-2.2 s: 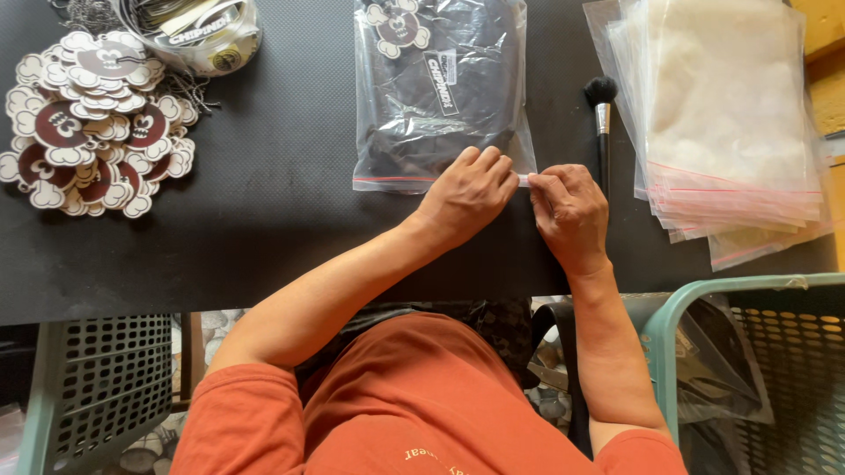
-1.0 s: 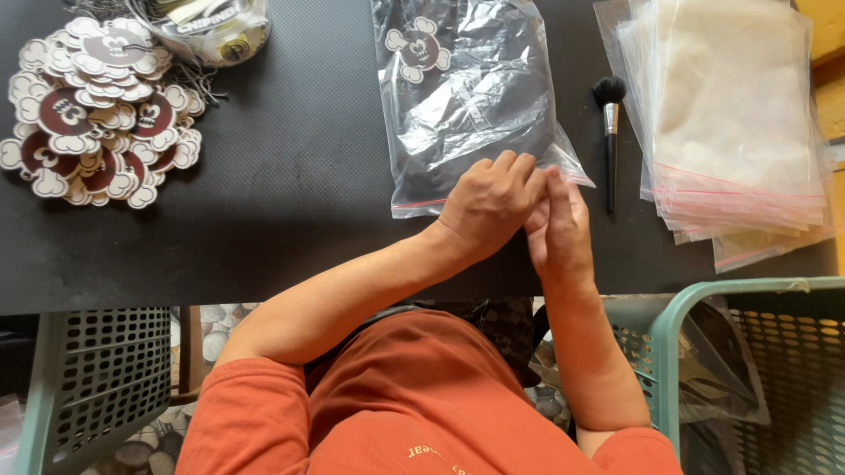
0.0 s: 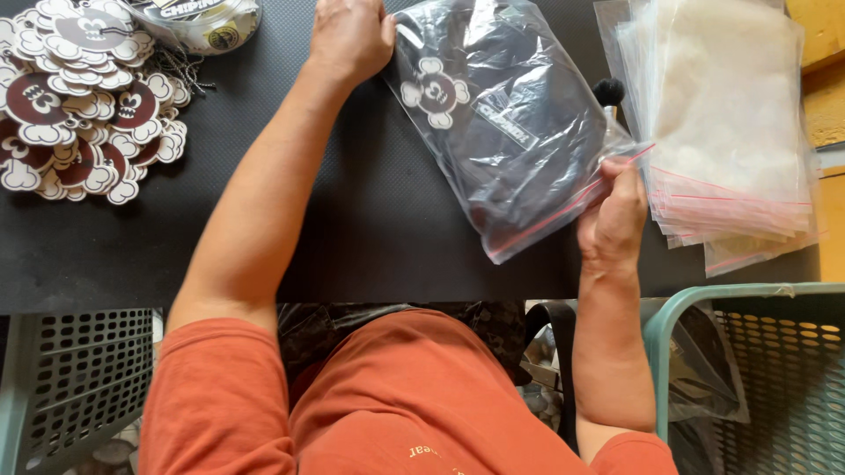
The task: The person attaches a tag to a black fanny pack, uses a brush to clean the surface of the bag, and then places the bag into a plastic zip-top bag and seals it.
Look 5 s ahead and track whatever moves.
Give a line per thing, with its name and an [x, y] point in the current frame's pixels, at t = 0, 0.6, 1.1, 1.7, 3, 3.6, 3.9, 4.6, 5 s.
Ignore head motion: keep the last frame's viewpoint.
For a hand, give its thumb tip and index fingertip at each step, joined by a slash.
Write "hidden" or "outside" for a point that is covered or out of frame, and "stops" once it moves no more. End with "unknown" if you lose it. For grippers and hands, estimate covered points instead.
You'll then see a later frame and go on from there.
clear zip-top bag with black fanny pack: [512, 121] [440, 153] [427, 157] [419, 155] stops
left hand: [396, 19]/[380, 27] [386, 204]/[356, 203] [383, 53]/[350, 48] [358, 5]/outside [500, 32]/[483, 36] stops
right hand: [611, 166]/[607, 161] [517, 48]/[527, 51] [423, 32]/[428, 24] [521, 43]/[523, 39] [528, 38]/[525, 39] [524, 36]/[521, 43] [525, 34]/[522, 43] [522, 34]/[518, 39] [515, 36]/[513, 38]

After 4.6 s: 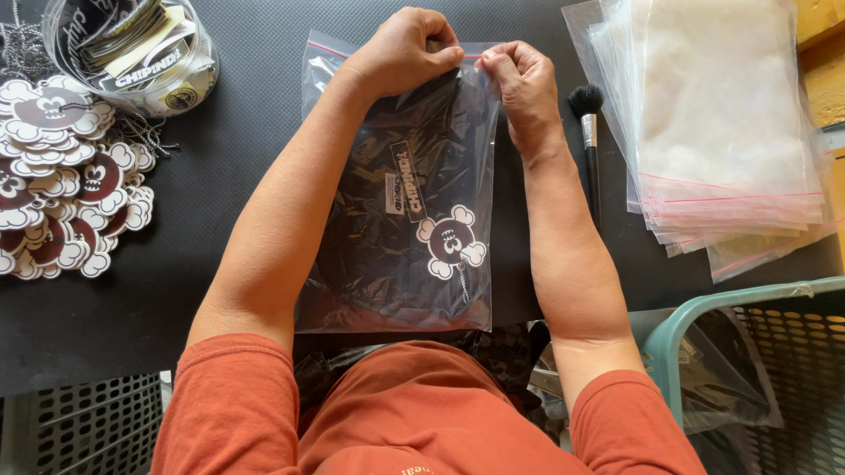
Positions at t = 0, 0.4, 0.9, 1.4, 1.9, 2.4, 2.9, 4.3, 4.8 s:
left hand: [461, 52]/[453, 59] [462, 53]/[451, 58] [461, 53]/[452, 58] [440, 49]/[438, 55] [438, 50]/[433, 54] [443, 50]/[438, 57] [447, 54]/[437, 57] [439, 60]/[437, 61] [455, 63]/[445, 57]
right hand: [486, 54]/[483, 59] [478, 57]/[477, 59] [483, 54]/[479, 59] [485, 51]/[484, 60] [488, 52]/[483, 54] [472, 53]/[471, 55] [465, 57]/[482, 17] [464, 60]/[473, 10] [459, 60]/[467, 22]

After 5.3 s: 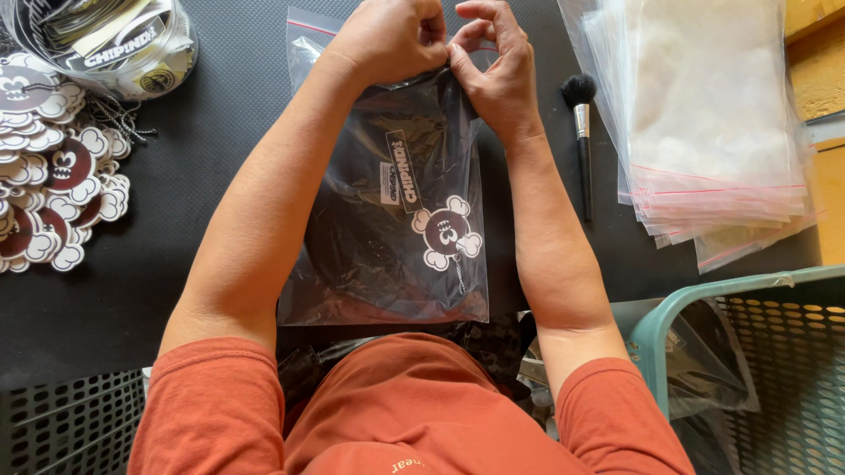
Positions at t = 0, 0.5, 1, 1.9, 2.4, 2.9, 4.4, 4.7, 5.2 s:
left hand: [438, 50]/[437, 46] [414, 45]/[409, 47] [415, 47]/[416, 46] [390, 43]/[391, 46] [388, 41]/[390, 39] [395, 43]/[391, 42] [371, 31]/[367, 38] [344, 37]/[338, 33] [316, 35]/[316, 36]
right hand: [452, 47]/[460, 16] [452, 47]/[460, 14] [450, 49]/[455, 8] [441, 49]/[438, 15] [441, 55]/[437, 10] [425, 46]/outside [419, 46]/[425, 55] [419, 46]/[426, 55] [423, 55]/[427, 47]

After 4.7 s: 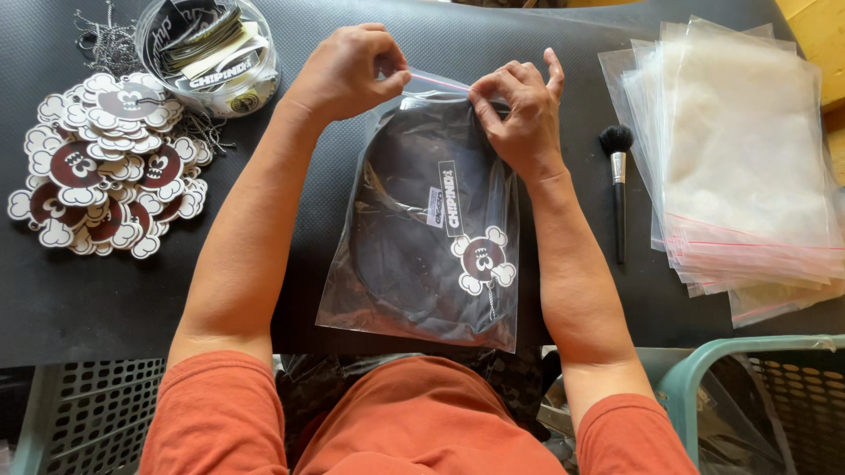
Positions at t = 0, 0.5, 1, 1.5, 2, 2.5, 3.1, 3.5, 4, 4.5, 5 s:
left hand: [406, 79]/[400, 75] [380, 75]/[380, 76] [390, 73]/[385, 73] [388, 71]/[386, 79] [381, 77]/[374, 86] [372, 67]/[371, 68] [396, 70]/[394, 81] [405, 83]/[404, 84] stops
right hand: [471, 91]/[477, 99] [474, 98]/[478, 92] [529, 93]/[520, 80] [527, 104]/[523, 88] [525, 90]/[537, 73] [515, 88]/[520, 76] [512, 89]/[518, 74] stops

